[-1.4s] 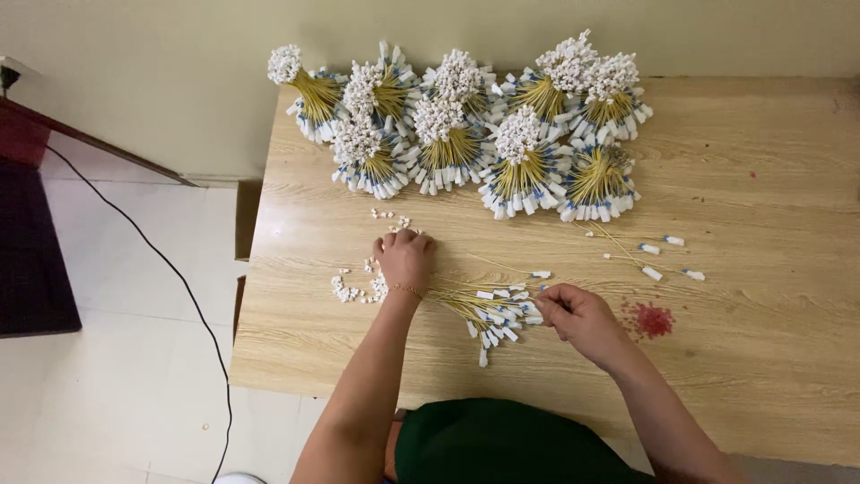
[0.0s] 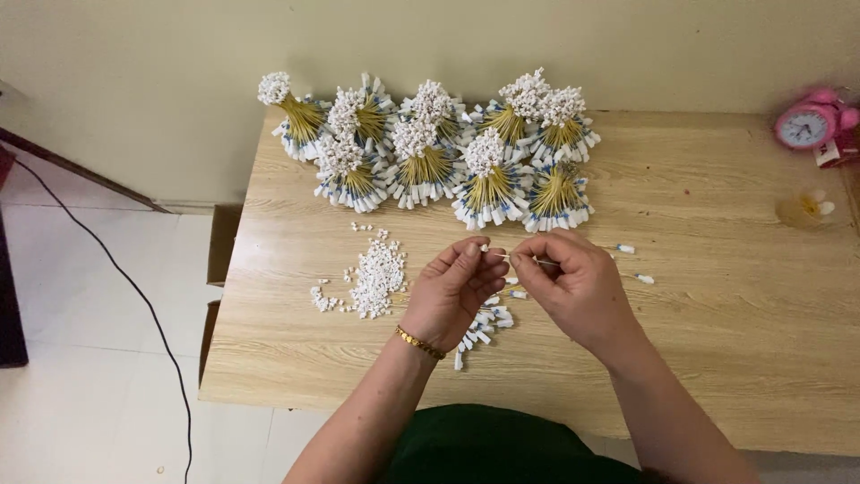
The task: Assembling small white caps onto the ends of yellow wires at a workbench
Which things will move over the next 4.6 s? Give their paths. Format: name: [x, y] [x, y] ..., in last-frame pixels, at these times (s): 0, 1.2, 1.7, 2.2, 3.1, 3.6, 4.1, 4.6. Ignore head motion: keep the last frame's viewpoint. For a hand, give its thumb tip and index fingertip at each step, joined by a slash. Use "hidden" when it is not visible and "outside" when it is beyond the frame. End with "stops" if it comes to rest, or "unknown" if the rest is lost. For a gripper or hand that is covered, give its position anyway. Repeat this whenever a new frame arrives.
yellow wire with white-blue connector: [535, 261] [523, 261] [523, 261] [521, 260] [523, 259] [526, 260] [513, 248] [520, 257]
right hand: [512, 259]/[512, 262] [508, 255]/[509, 264] [500, 258]/[508, 268] [499, 258]/[498, 260] [504, 254]/[504, 260] [505, 257]/[506, 263] [509, 246]/[498, 240] [505, 256]/[507, 260]

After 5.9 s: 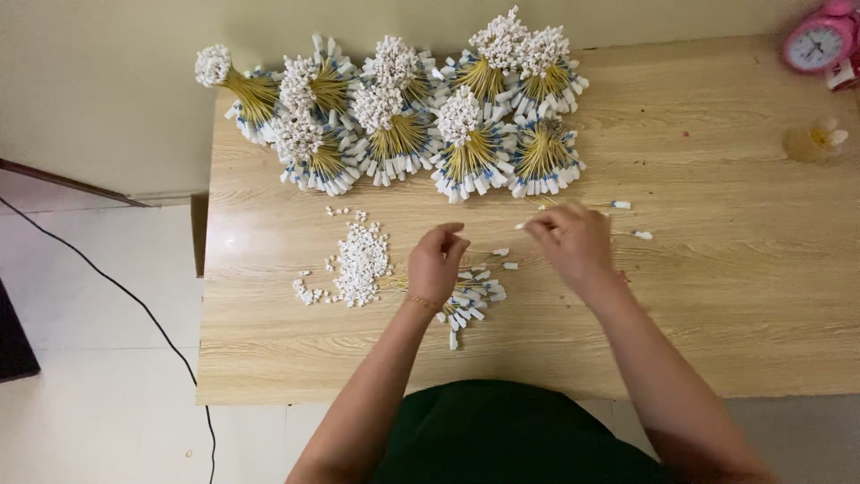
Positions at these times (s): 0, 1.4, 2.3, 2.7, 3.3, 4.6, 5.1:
yellow wire with white-blue connector: [564, 234] hidden [608, 223] stops
yellow wire with white-blue connector: hidden [502, 244] [480, 259] [498, 242] [503, 239] [512, 261] [508, 258]
small white cap: hidden hidden hidden hidden [461, 233] [482, 253] [482, 255]
left hand: [470, 243]/[463, 228] [450, 255]/[454, 254] [470, 280]/[467, 273] [388, 236]/[380, 235] [457, 237]/[458, 226] [473, 255]/[480, 245] [476, 257]/[481, 249]
right hand: [530, 226]/[534, 227] [555, 235]/[548, 222] [483, 248]/[482, 250] [501, 242]/[500, 243] [499, 244]/[500, 241] [499, 258]/[503, 263] [488, 257]/[494, 268]

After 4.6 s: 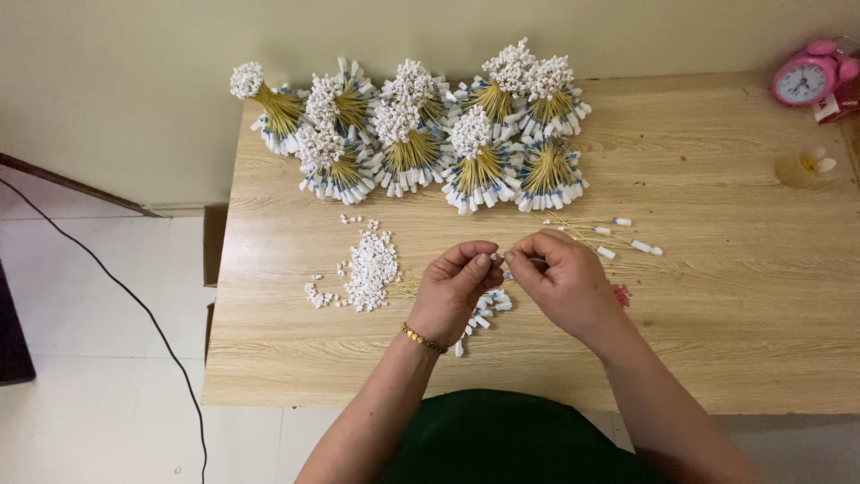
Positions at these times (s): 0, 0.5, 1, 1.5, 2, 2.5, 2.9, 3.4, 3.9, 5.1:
yellow wire with white-blue connector: [524, 259] [520, 259] [515, 246] [516, 251] [517, 253] [519, 253] [521, 254] [535, 252] [593, 240] hidden
small white cap: [494, 255] [494, 258] [488, 245] [493, 251] [497, 252] [497, 253] [498, 252] [497, 247] hidden [508, 223]
left hand: [486, 257]/[493, 248] [489, 260]/[493, 253] [481, 246]/[487, 240] [485, 250]/[491, 243] [487, 253]/[493, 245] [488, 254]/[493, 247] [490, 254]/[494, 247] [490, 249]/[494, 244] [504, 275]/[496, 272] [494, 264]/[494, 264]
right hand: [512, 256]/[516, 261] [502, 255]/[507, 265] [527, 242]/[511, 241] [504, 246]/[507, 249] [505, 248]/[515, 254] [506, 250]/[518, 260] [504, 247]/[510, 259] [501, 241]/[508, 250] [581, 238]/[583, 234] [542, 221]/[539, 211]

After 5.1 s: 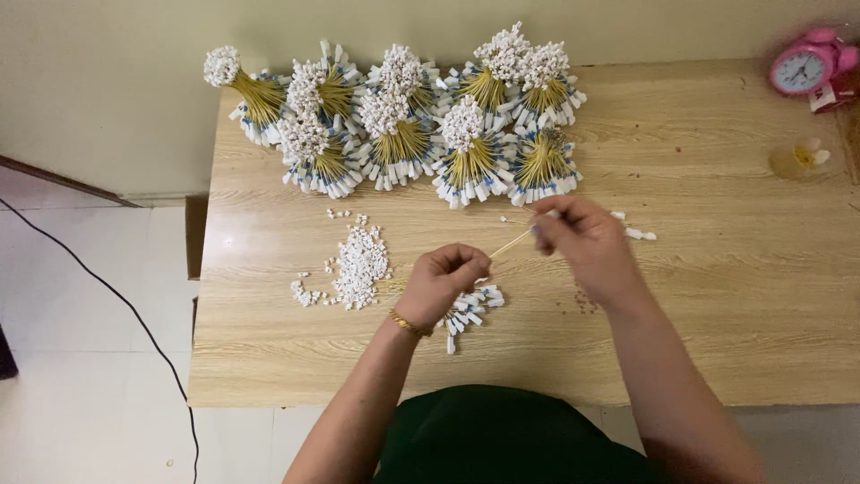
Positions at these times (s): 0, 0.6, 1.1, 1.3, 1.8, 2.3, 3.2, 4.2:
yellow wire with white-blue connector: [511, 243] [486, 272] [493, 264] [492, 262] [494, 236] [506, 253] stops
small white cap: hidden hidden hidden hidden [447, 222] [475, 250] stops
left hand: [488, 263]/[487, 263] [481, 278]/[476, 278] [402, 238]/[397, 231] [380, 227]/[375, 225] [446, 226]/[444, 215] [472, 258]/[470, 245] stops
right hand: [538, 220]/[535, 209] [485, 274]/[487, 276] [494, 264]/[494, 265] [490, 263]/[491, 261] [493, 239]/[490, 239] [492, 251]/[493, 255] [484, 250]/[488, 258] [488, 251]/[501, 259]

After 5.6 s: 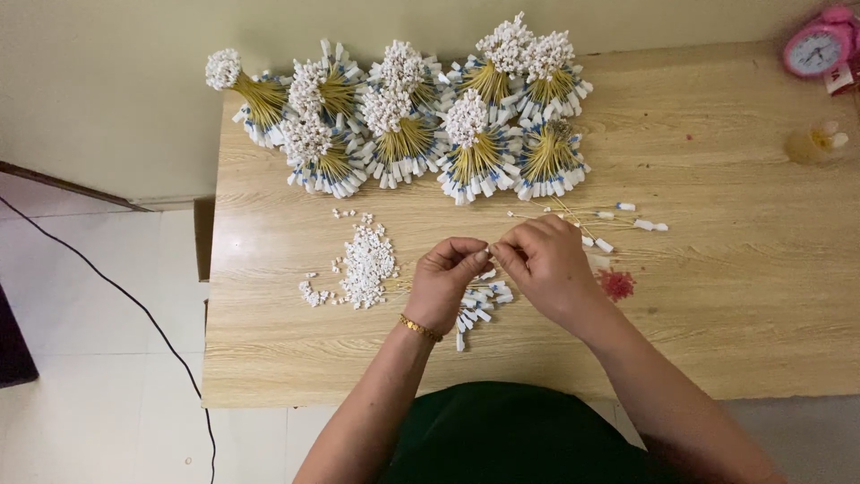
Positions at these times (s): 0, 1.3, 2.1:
yellow wire with white-blue connector: [532, 253] [583, 230] [583, 230]
yellow wire with white-blue connector: hidden [461, 254] [485, 270]
small white cap: [488, 250] [541, 222] hidden
left hand: [485, 253]/[484, 245] [463, 268]/[455, 243] [470, 275]/[469, 273]
right hand: [495, 246]/[505, 254] [489, 260]/[486, 249] [508, 266]/[502, 251]

